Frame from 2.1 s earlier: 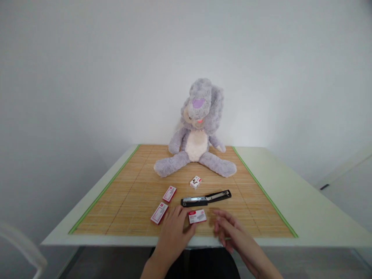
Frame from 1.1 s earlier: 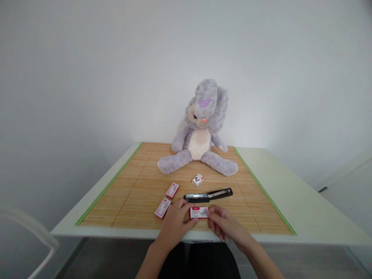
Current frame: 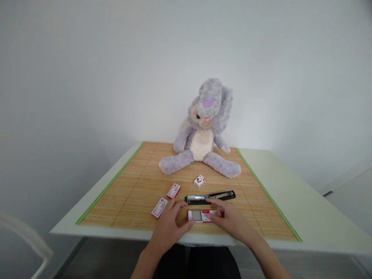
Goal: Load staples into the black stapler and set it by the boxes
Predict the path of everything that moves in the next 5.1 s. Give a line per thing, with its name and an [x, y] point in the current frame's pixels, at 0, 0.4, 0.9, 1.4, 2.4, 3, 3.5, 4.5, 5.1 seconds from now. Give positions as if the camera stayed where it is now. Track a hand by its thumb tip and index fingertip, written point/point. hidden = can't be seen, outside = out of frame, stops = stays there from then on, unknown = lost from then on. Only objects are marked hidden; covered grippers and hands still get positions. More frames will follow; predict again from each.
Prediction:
black stapler: [209, 198] [209, 198] [209, 198] [209, 198] [209, 198] [209, 198] [209, 198] [206, 197] [193, 198]
red and white staple box with sliding tray: [205, 215] [199, 216] [198, 216] [197, 217] [202, 216] [198, 216] stops
left hand: [191, 222]/[189, 207] [193, 221]/[192, 202] [193, 224]/[191, 202] [192, 225]/[193, 212] [193, 224]/[192, 214] [194, 226]/[195, 213] [196, 231]/[192, 206] [198, 227]/[194, 203] [197, 227]/[194, 204]
right hand: [210, 215]/[207, 201] [197, 199]/[195, 200] [191, 196]/[191, 197] [195, 205]/[193, 207] [211, 219]/[207, 212] [204, 224]/[204, 224] [218, 206]/[217, 192] [216, 190]/[217, 189] [194, 198]/[195, 193]

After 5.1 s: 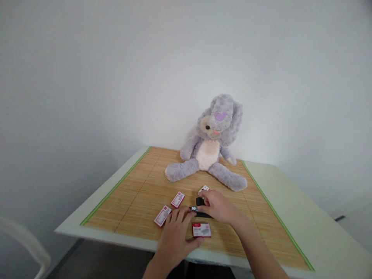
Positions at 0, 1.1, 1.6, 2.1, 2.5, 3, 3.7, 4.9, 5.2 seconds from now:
black stapler: [202, 209] [222, 208] [224, 208] [224, 208] [224, 207] [224, 207] [225, 207] [223, 208] [219, 208]
red and white staple box with sliding tray: [202, 230] [189, 227] [170, 223] [174, 222] [178, 220] [159, 212] [157, 210] stops
red-bordered white staple box: [162, 216] [162, 216] [164, 215] [170, 215] hidden hidden hidden hidden hidden
red-bordered white staple box: [178, 199] [178, 199] [178, 199] [178, 199] [178, 198] [158, 194] [156, 194] stops
small white box with stapler picture: [204, 189] [204, 189] [204, 189] [204, 189] [204, 189] [204, 189] [204, 189] [163, 195] [160, 197]
left hand: [201, 241]/[199, 216] [187, 232]/[187, 225] [173, 226]/[165, 213] [176, 223]/[173, 203] [180, 216]/[179, 201] [163, 208]/[158, 198] [161, 206]/[154, 196] [164, 205]/[168, 193] [160, 203]/[157, 191]
right hand: [199, 209]/[201, 204] [222, 211]/[223, 212] [222, 210]/[224, 211] [222, 211]/[222, 208] [222, 209]/[222, 208] [222, 209]/[222, 209] [223, 209]/[222, 209] [221, 209]/[221, 210] [217, 212]/[216, 212]

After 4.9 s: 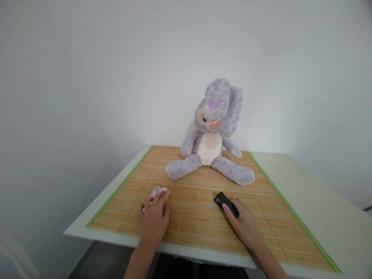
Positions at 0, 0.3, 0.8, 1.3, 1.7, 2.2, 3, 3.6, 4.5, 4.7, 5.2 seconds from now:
black stapler: [227, 205] [223, 206] [195, 208] [165, 204] [161, 204] stops
red and white staple box with sliding tray: [157, 209] [157, 209] [157, 209] [155, 210] [153, 210] [152, 210] stops
red-bordered white staple box: hidden hidden [147, 207] hidden hidden hidden [140, 211] stops
small white box with stapler picture: [164, 194] [161, 196] [162, 194] [161, 193] [156, 193] stops
left hand: [165, 204]/[169, 192] [161, 202]/[158, 190] [154, 197]/[151, 191] [152, 199]/[152, 189] [150, 200]/[151, 190] [149, 200]/[150, 191] [145, 204]/[147, 194] [205, 211]/[203, 196] [203, 210]/[197, 193] unknown
right hand: [226, 206]/[227, 207] [221, 209]/[221, 209] [194, 226]/[193, 210] [165, 223]/[168, 202] [162, 224]/[165, 201] [161, 223]/[165, 202] [181, 214]/[181, 194] [211, 212]/[214, 194] [209, 211]/[215, 194] unknown

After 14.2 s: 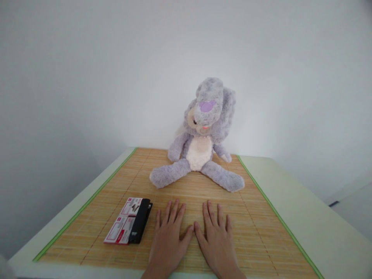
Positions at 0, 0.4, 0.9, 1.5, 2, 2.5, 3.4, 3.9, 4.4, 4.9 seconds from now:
black stapler: [141, 220] [141, 220] [141, 220] [141, 220] [141, 220] [141, 220] [141, 220] [141, 220] [141, 220] [168, 201]
left hand: [190, 227]/[186, 205] [188, 225]/[187, 206] [188, 225]/[187, 205] [187, 225]/[186, 205] [187, 224]/[186, 205] [188, 224]/[186, 206] [187, 224]/[186, 205] [188, 225]/[187, 205] [187, 233]/[195, 217] [191, 240]/[201, 238]

